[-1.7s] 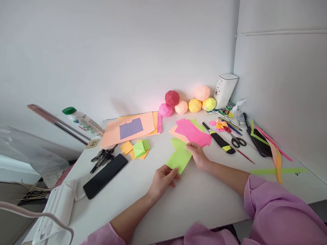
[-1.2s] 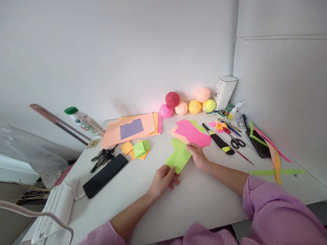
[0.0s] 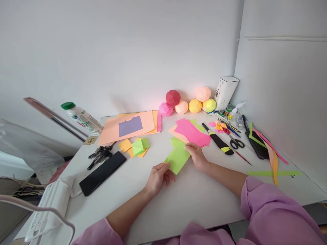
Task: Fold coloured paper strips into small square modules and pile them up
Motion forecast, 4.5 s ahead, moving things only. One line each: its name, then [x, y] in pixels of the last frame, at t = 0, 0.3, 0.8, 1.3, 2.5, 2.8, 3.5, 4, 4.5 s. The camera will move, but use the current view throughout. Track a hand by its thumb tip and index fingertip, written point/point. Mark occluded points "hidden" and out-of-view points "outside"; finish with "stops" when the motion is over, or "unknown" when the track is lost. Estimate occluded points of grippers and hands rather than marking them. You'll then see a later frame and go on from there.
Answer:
lime green paper piece: [178, 159] [178, 159] [178, 158] [173, 179] [180, 195] [181, 192] [169, 169] [169, 172] [171, 174]
left hand: [169, 162]/[165, 173] [167, 161]/[166, 172] [170, 163]/[166, 172] [167, 168]/[163, 172] [175, 179]/[171, 184] [174, 176]/[172, 183] [160, 165]/[175, 176] [168, 168]/[174, 162] [171, 172]/[176, 165]
right hand: [185, 147]/[187, 150] [185, 147]/[187, 150] [185, 147]/[187, 150] [182, 156]/[180, 160] [175, 177]/[175, 176] [175, 174]/[178, 174] [181, 173]/[181, 175] [178, 172]/[179, 174] [178, 169]/[181, 171]

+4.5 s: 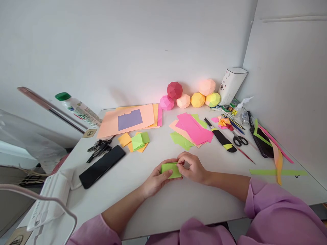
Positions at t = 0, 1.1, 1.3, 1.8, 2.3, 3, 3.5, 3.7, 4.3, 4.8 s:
lime green paper piece: [171, 170] [173, 176] [173, 176] [173, 176] [174, 171] [174, 170] [174, 172] [174, 173] [176, 165] [175, 163]
left hand: [171, 169]/[177, 161] [174, 170]/[178, 159] [174, 170]/[179, 161] [174, 171]/[180, 162] [173, 166]/[175, 170] [173, 165]/[173, 171] [174, 166]/[174, 173] [175, 167]/[174, 173] [174, 167]/[171, 171] [170, 164]/[167, 170]
right hand: [179, 166]/[182, 167] [175, 168]/[177, 173] [175, 168]/[177, 173] [175, 168]/[178, 172] [177, 164]/[179, 168] [177, 162]/[181, 169] [177, 165]/[180, 169] [177, 166]/[181, 169] [180, 159]/[183, 162] [180, 159]/[183, 162]

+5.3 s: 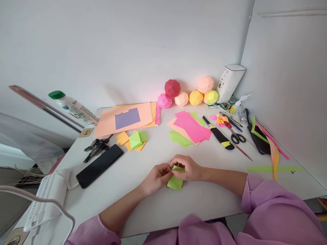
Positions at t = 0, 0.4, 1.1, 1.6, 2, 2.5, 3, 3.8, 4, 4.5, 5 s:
lime green paper piece: [176, 180] [175, 185] [173, 185] [175, 175] [173, 158] [170, 162] [171, 162] [172, 163] [172, 163] [170, 156] [167, 158]
left hand: [174, 173]/[170, 177] [173, 178]/[170, 181] [171, 175]/[168, 177] [165, 172]/[163, 174] [163, 161]/[168, 174] [168, 160]/[170, 162] [171, 164]/[171, 164] [173, 167]/[171, 168] [173, 166]/[171, 168] [172, 162]/[170, 167] [168, 162]/[166, 167]
right hand: [175, 172]/[173, 168] [177, 176]/[176, 175] [172, 172]/[174, 172] [176, 160]/[180, 163] [180, 154]/[181, 158] [176, 163]/[175, 155] [176, 158]/[175, 159] [175, 158]/[175, 160] [175, 158]/[175, 160] [174, 164]/[172, 151] [178, 160]/[176, 150]

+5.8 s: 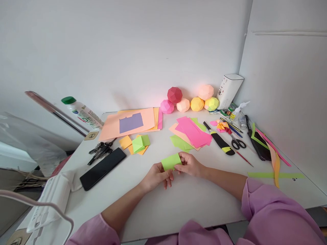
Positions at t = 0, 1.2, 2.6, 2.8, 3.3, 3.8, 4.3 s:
lime green paper piece: [171, 162] [138, 143] stops
bright pink paper strip: [192, 132] [189, 131] hidden [167, 171] [171, 181] [171, 178] [171, 178]
left hand: [174, 171]/[173, 175] [145, 146]/[145, 151] [161, 155]/[168, 154] [168, 164]/[174, 158] [170, 169]/[179, 171] [173, 172]/[175, 170] [170, 167]/[173, 168]
right hand: [175, 167]/[174, 162] [193, 143]/[193, 139] unknown

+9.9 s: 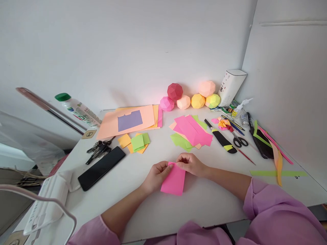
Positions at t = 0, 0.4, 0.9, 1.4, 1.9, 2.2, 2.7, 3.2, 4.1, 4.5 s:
bright pink paper strip: [174, 180] [174, 180] [176, 176] [179, 160] [178, 158] [178, 157] [173, 155] [183, 190] [182, 193] [185, 191]
left hand: [173, 164]/[176, 168] [173, 164]/[176, 168] [176, 168]/[176, 171] [173, 165]/[173, 171] [174, 164]/[173, 167] [174, 164]/[171, 170] [163, 159]/[162, 164] [172, 176]/[167, 177] [172, 181]/[169, 181] [171, 179]/[170, 180]
right hand: [177, 164]/[180, 166] [177, 164]/[179, 166] [179, 161]/[181, 164] [187, 148]/[189, 151] [187, 147]/[189, 150] [187, 146]/[188, 149] [185, 149]/[187, 152] [182, 155]/[180, 158] [178, 166]/[180, 166] [176, 173]/[178, 175]

